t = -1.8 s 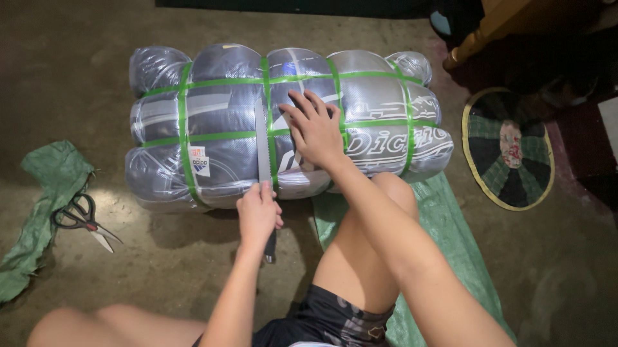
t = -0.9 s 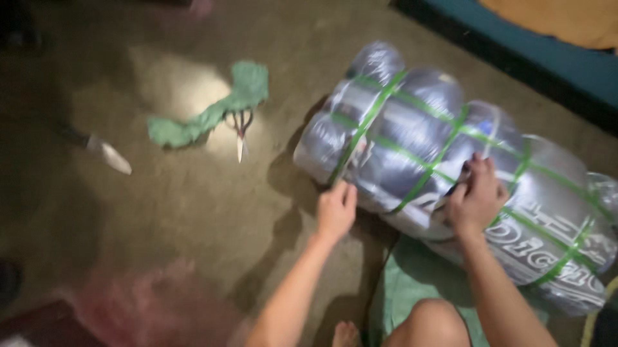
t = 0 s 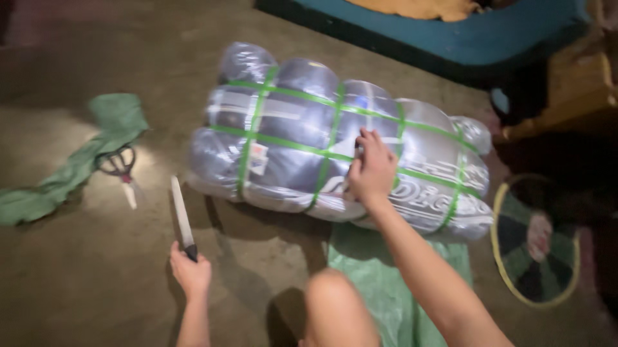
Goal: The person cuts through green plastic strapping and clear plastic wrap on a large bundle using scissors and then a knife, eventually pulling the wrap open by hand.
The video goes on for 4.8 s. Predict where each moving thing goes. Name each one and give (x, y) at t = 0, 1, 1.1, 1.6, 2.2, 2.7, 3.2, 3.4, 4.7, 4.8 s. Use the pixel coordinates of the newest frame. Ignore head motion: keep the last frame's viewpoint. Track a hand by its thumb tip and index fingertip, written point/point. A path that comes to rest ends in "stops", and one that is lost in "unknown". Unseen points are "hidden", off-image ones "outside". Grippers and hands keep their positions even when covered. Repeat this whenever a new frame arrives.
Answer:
narrow serrated knife with black handle: (186, 234) (165, 199) stops
wide chef's knife with black handle: hidden hidden hidden hidden hidden (125, 261) (164, 291) (228, 287) (245, 180) (247, 179)
left hand: (200, 256)/(174, 243) (194, 195)/(183, 186) (221, 217)/(210, 207) (287, 318)/(296, 312) (291, 342)/(300, 331) (121, 279)/(109, 255) (145, 295)/(137, 284) (212, 305)/(204, 292) (238, 176)/(226, 193) (242, 171)/(226, 190)
right hand: (360, 159)/(358, 140) (356, 161)/(351, 140) (350, 162)/(345, 140) (352, 157)/(347, 136) (347, 154)/(342, 133) (343, 157)/(341, 137) (353, 171)/(350, 156) (363, 181)/(353, 167) (351, 170)/(352, 156) (352, 170)/(352, 156)

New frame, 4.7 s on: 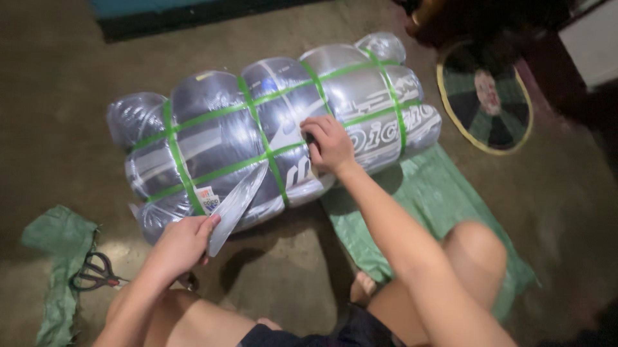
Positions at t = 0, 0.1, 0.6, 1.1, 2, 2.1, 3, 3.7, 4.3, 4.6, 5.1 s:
wide chef's knife with black handle: (220, 227) (220, 224) (212, 216) (204, 211) (199, 215) (201, 214) (205, 207) (205, 212) (208, 213) (209, 216) (231, 231)
left hand: (215, 217)/(215, 236) (215, 210)/(213, 234) (209, 204)/(206, 231) (203, 199)/(192, 227) (202, 200)/(195, 222) (200, 200)/(192, 223) (203, 192)/(205, 209) (204, 198)/(197, 218) (208, 192)/(204, 208) (212, 197)/(204, 220) (230, 212)/(234, 232)
right hand: (313, 141)/(305, 129) (313, 140)/(305, 129) (305, 150)/(298, 142) (199, 164)/(211, 177) (198, 171)/(223, 181) (199, 172)/(223, 182) (205, 162)/(221, 170) (309, 100)/(303, 81) (307, 100)/(301, 81) (307, 97)/(303, 77) (305, 95)/(300, 74)

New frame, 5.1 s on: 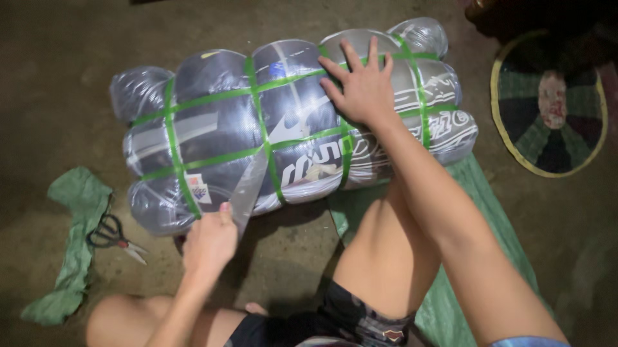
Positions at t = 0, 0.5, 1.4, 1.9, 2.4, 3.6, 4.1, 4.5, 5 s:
wide chef's knife with black handle: (225, 224) (248, 225) (267, 208) (267, 199) (266, 188) (223, 236) (125, 265) (50, 239) (103, 203)
left hand: (225, 205)/(229, 223) (241, 208)/(242, 226) (266, 198)/(260, 211) (267, 192)/(259, 207) (265, 179)/(262, 194) (225, 237)/(234, 240) (117, 251)/(125, 252) (69, 218)/(75, 227) (110, 190)/(118, 195)
right hand: (321, 82)/(319, 56) (323, 79)/(322, 54) (323, 80)/(322, 56) (324, 82)/(322, 57) (325, 83)/(321, 62) (351, 92)/(347, 95) (269, 174)/(264, 166) (224, 153)/(216, 137) (221, 152)/(213, 133)

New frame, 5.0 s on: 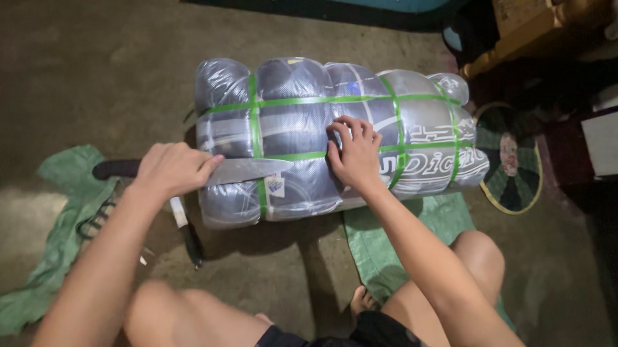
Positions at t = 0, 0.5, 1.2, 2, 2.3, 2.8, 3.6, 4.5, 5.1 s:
wide chef's knife with black handle: (198, 170) (148, 177) (144, 166) (150, 164) (161, 169) (181, 173) (188, 179) (204, 209) (222, 223)
left hand: (214, 159)/(207, 165) (177, 163)/(169, 175) (193, 159)/(176, 172) (189, 159)/(174, 169) (191, 162)/(176, 177) (200, 161)/(184, 176) (209, 164)/(197, 179) (217, 187)/(207, 206) (228, 201)/(220, 223)
right hand: (332, 146)/(331, 128) (332, 147)/(331, 129) (332, 147)/(331, 129) (193, 132)/(207, 159) (196, 136)/(209, 162) (200, 131)/(205, 141) (299, 93)/(294, 69) (300, 95)/(296, 68) (301, 94)/(300, 70)

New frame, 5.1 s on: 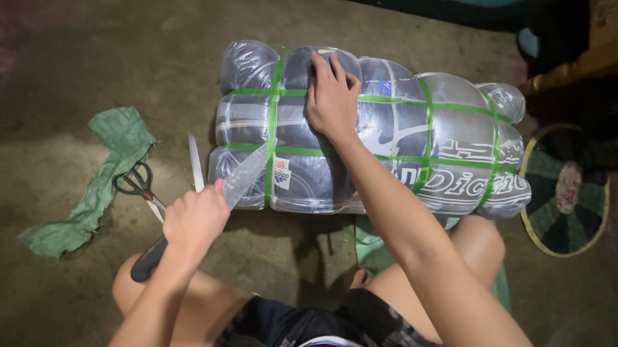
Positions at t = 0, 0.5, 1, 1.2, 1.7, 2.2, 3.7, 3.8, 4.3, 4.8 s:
wide chef's knife with black handle: (212, 204) (218, 208) (225, 207) (229, 205) (238, 204) (244, 202) (252, 199) (252, 198) (248, 196) (251, 189)
left hand: (220, 184)/(211, 204) (224, 189)/(217, 210) (229, 192)/(222, 212) (231, 192)/(226, 214) (237, 193)/(233, 215) (241, 192)/(241, 215) (245, 205)/(248, 213) (241, 214)/(254, 225) (241, 214)/(246, 229) (245, 203)/(249, 220)

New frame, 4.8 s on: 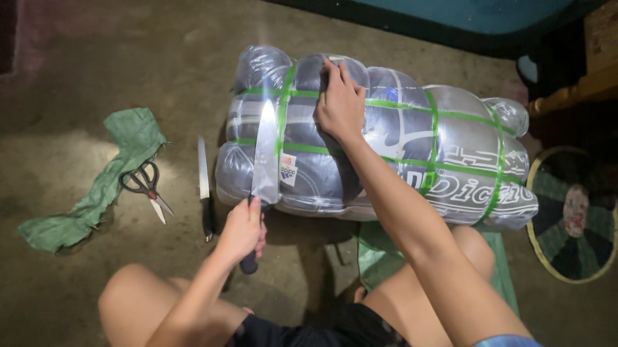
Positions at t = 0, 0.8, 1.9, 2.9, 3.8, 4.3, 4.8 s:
wide chef's knife with black handle: (264, 185) (269, 173) (333, 229) (357, 189) (358, 187) (361, 187) (367, 193)
plastic-wrapped clothing bundle with green straps: (375, 143) (375, 143) (375, 143) (407, 166) (407, 172) stops
left hand: (258, 198)/(260, 216) (268, 177)/(272, 211) (323, 253)/(325, 258) (359, 186)/(328, 194) (361, 181)/(327, 193) (362, 181)/(322, 200) (367, 184)/(328, 207)
right hand: (327, 91)/(328, 62) (328, 95)/(327, 74) (380, 257)/(376, 244) (476, 183)/(489, 162) (479, 179)/(491, 159) (466, 175)/(479, 157) (377, 151)/(371, 168)

